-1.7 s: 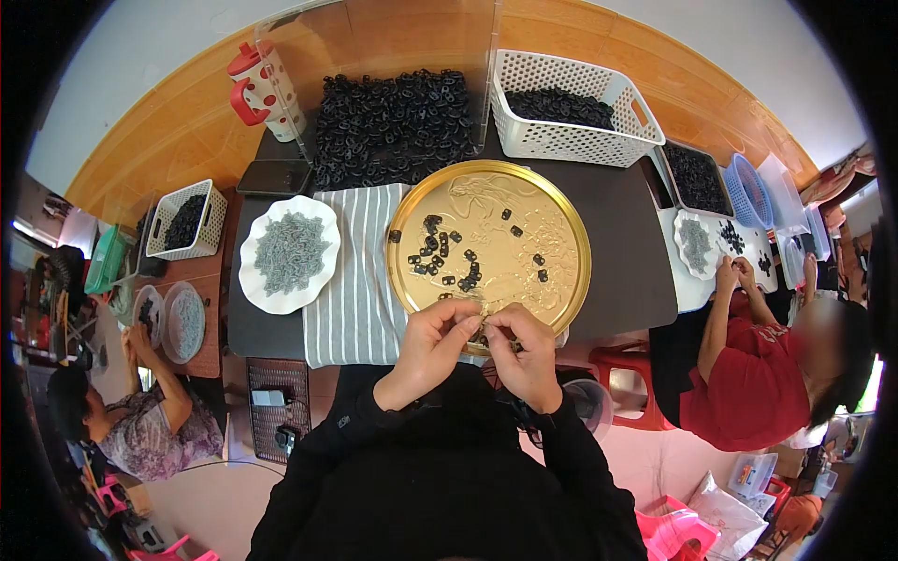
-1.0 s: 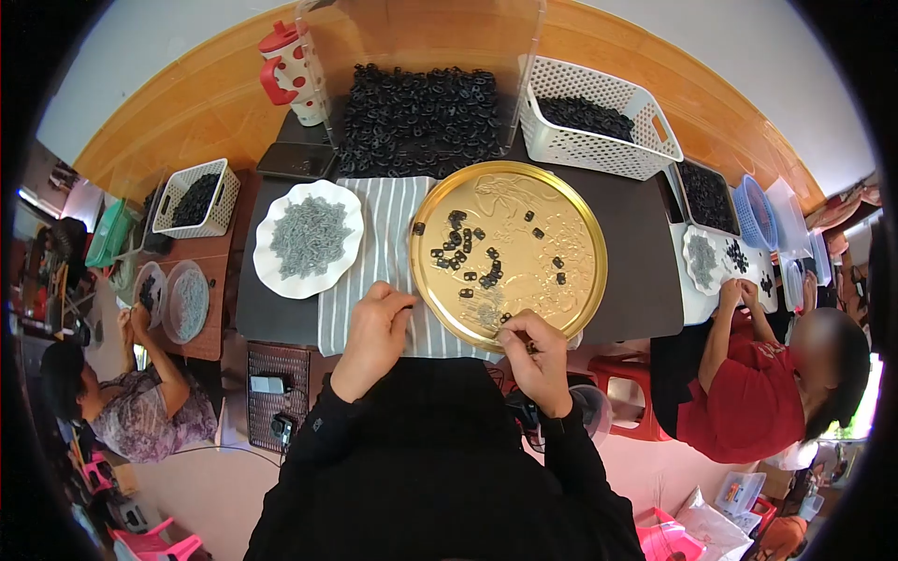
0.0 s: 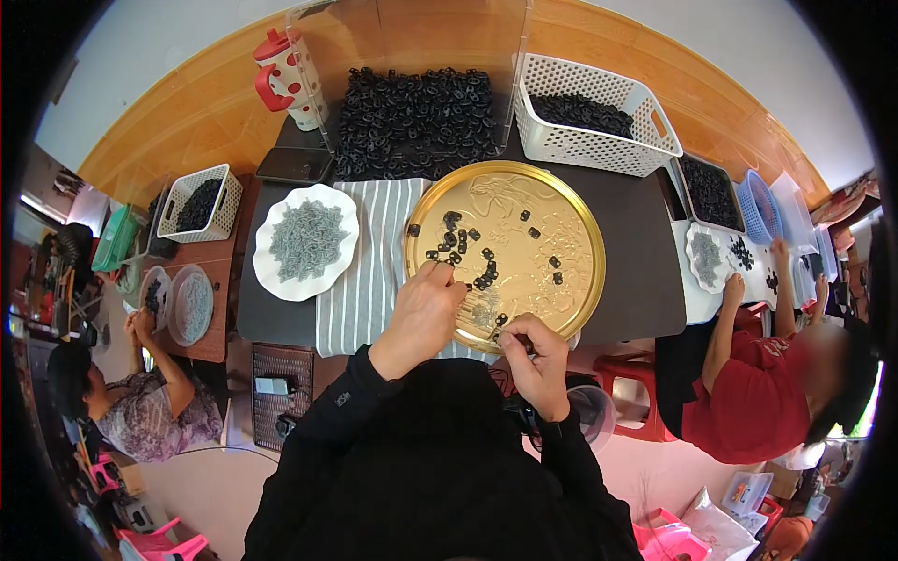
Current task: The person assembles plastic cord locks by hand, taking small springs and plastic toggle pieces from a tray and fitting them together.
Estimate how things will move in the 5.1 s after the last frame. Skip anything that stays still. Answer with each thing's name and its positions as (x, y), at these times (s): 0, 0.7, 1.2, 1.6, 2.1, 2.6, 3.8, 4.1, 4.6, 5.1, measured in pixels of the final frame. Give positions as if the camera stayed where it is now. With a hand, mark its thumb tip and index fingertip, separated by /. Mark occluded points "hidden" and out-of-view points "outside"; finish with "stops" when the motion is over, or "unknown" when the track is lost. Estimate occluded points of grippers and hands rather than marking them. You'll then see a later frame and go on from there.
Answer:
black oval cord lock housing: hidden hidden (398, 306) (398, 306) (398, 306) (398, 306) (400, 325) (399, 329) (396, 336) (398, 339)
small black toggle insert: hidden (464, 288) (441, 339) (438, 345) (437, 346) (361, 329) (383, 348) (390, 349) stops
small metal springs: hidden hidden (447, 333) (442, 339) (441, 340) (357, 324) hidden hidden hidden hidden
left hand: (453, 300)/(455, 298) (453, 304)/(458, 298) (429, 334)/(443, 319) (426, 340)/(440, 325) (431, 344)/(438, 332) (357, 329)/(360, 311) (375, 346)/(381, 316) (381, 345)/(389, 321) (383, 347)/(390, 326) (386, 349)/(393, 329)

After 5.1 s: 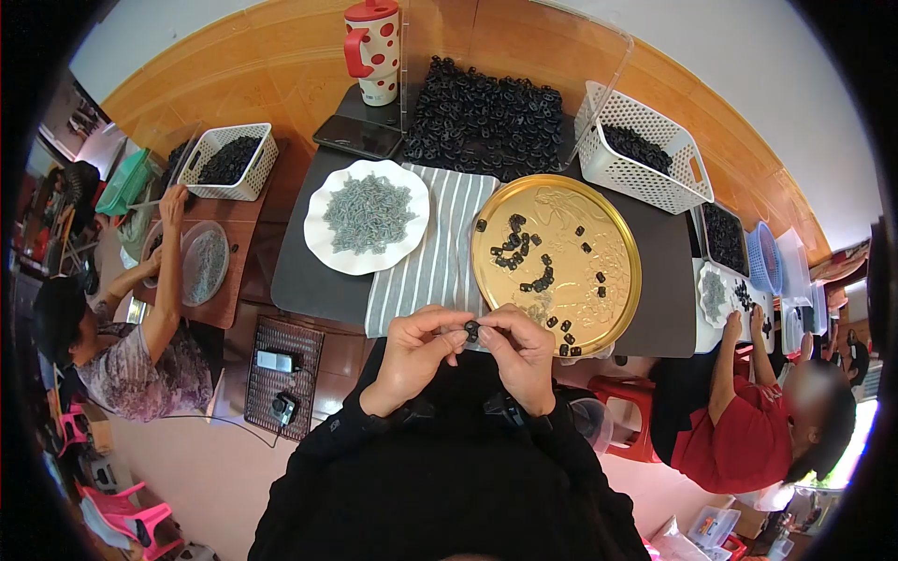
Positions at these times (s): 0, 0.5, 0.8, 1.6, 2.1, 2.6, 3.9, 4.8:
right hand: (483, 331)/(481, 323) (484, 331)/(480, 322) (486, 329)/(481, 319) (474, 334)/(482, 311) (479, 334)/(484, 314) (481, 333)/(485, 319) (562, 244)/(559, 237) (518, 271)/(513, 264)

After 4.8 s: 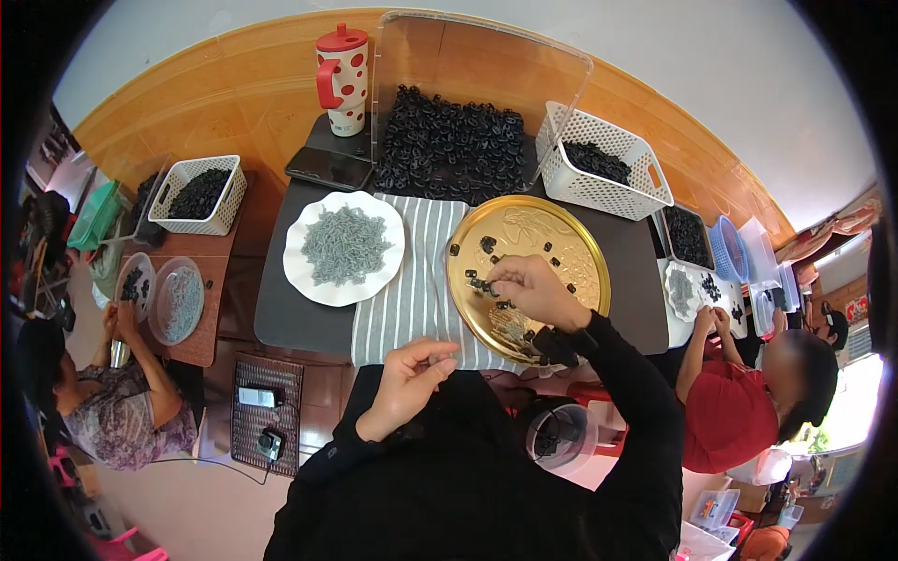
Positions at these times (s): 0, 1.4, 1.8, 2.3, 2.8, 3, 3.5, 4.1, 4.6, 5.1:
black oval cord lock housing: (487, 286) (452, 335) (448, 329) (444, 321) stops
small metal springs: hidden hidden hidden (511, 326) (517, 334) (519, 335) (524, 345) (546, 337) hidden hidden
left hand: (453, 365)/(460, 348) (448, 334)/(458, 325) (444, 332)/(450, 317) (503, 336)/(507, 319) (508, 339)/(518, 327) (511, 338)/(520, 332) (520, 347)/(524, 340) (519, 335)/(522, 329) (505, 309)/(505, 302) (504, 312)/(507, 306)
right hand: (495, 290)/(489, 284) (512, 322)/(511, 317) (500, 330)/(501, 323) (519, 328)/(521, 313) (525, 335)/(527, 324) (528, 337)/(530, 326) (526, 346)/(533, 340) (548, 339)/(555, 333) stops

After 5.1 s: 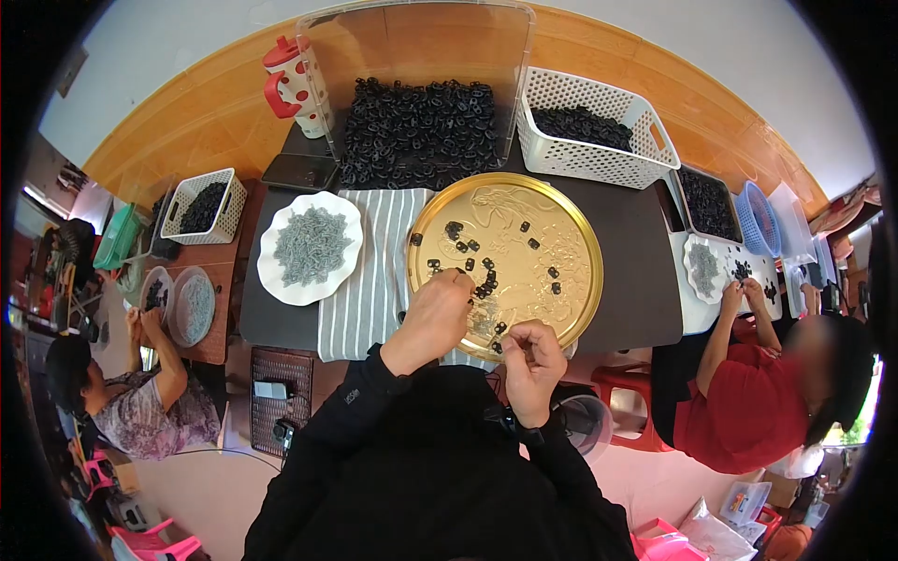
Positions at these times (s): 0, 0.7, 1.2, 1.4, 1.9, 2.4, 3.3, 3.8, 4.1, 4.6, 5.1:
black oval cord lock housing: (401, 316) (401, 316) (401, 316) (401, 316) (401, 316) (401, 316) (401, 316) (401, 316) (401, 316) (397, 328) (408, 335)
small black toggle insert: (470, 297) (447, 339) (438, 343) (438, 344) (435, 344) (432, 350) (393, 365) (357, 349) (356, 346) (353, 350) (377, 349)
small metal springs: hidden (456, 338) (442, 339) (442, 340) (438, 340) (435, 344) hidden hidden hidden hidden hidden
left hand: (463, 304)/(466, 297) (438, 336)/(447, 332) (428, 343)/(436, 340) (427, 345)/(437, 339) (425, 345)/(434, 342) (425, 348)/(433, 345) (388, 368)/(396, 357) (353, 353)/(359, 338) (352, 351)/(357, 336) (350, 353)/(355, 335) (377, 357)/(382, 330)
right hand: (507, 340)/(514, 335) (466, 335)/(474, 325) (456, 337)/(461, 325) (456, 338)/(460, 325) (450, 340)/(453, 328) (444, 341)/(441, 334) (406, 360)/(405, 359) (401, 336)/(391, 321) (403, 329)/(399, 313) (392, 340)/(383, 328) (406, 338)/(403, 329)

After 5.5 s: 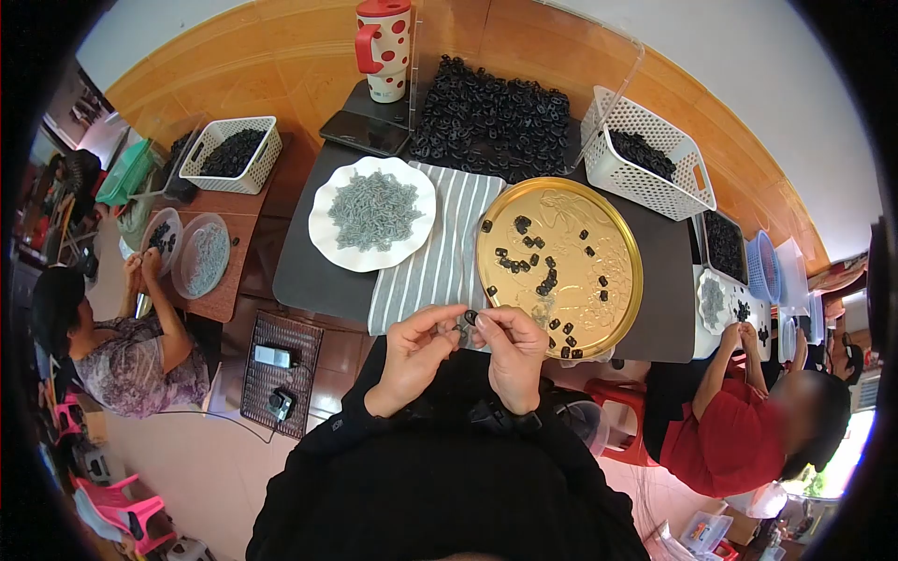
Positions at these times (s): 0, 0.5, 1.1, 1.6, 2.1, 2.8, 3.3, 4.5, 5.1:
black oval cord lock housing: (470, 317) (466, 321) (463, 325) (467, 329) (470, 336) (491, 336) hidden hidden hidden
left hand: (455, 338)/(466, 309) (455, 337)/(465, 311) (455, 336)/(465, 312) (462, 341)/(468, 316) (466, 345)/(473, 323) (483, 348)/(493, 323) (462, 344)/(470, 325) (422, 322)/(429, 306) (413, 318)/(425, 305)
right hand: (483, 320)/(481, 313) (480, 323)/(478, 318) (473, 333)/(472, 322) (474, 342)/(477, 324) (476, 344)/(481, 332) (497, 348)/(498, 333) (622, 218)/(618, 212) (533, 125)/(543, 129) (550, 84)/(545, 101)

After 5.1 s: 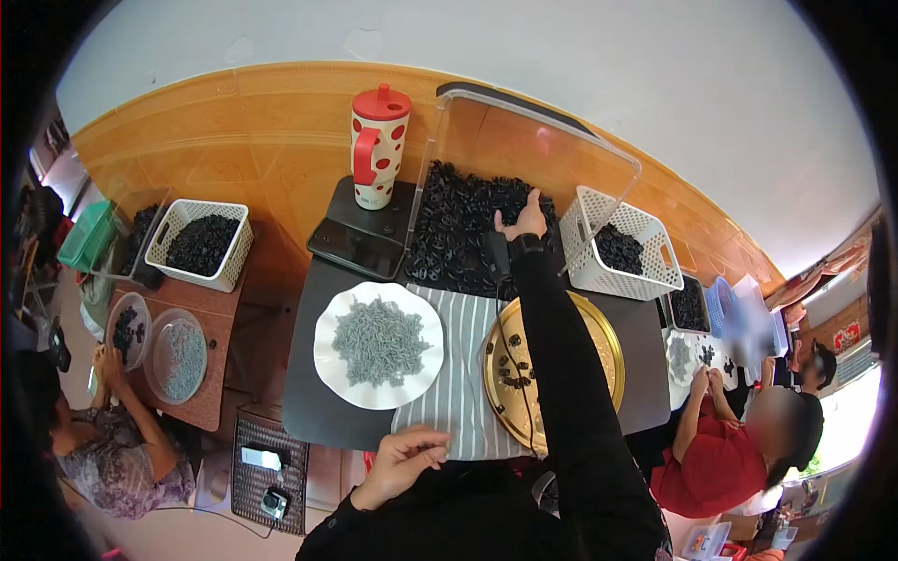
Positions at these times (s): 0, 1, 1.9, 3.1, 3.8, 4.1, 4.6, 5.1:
handful of black plastic pieces: (516, 205) (567, 329) (518, 360) (518, 360) hidden hidden hidden hidden
handful of black plastic pieces: hidden hidden hidden (524, 209) (562, 347) stops
left hand: (441, 451)/(451, 438) (447, 454)/(454, 442) (479, 442)/(486, 431) (469, 432)/(479, 421) (466, 430)/(476, 418) (468, 429)/(477, 417) stops
right hand: (538, 191)/(529, 203) (572, 313)/(568, 318) (547, 237)/(539, 244) (546, 190)/(533, 189) (577, 332)/(568, 327) (590, 340)/(581, 328) (606, 371)/(595, 358) (594, 416)/(590, 406)

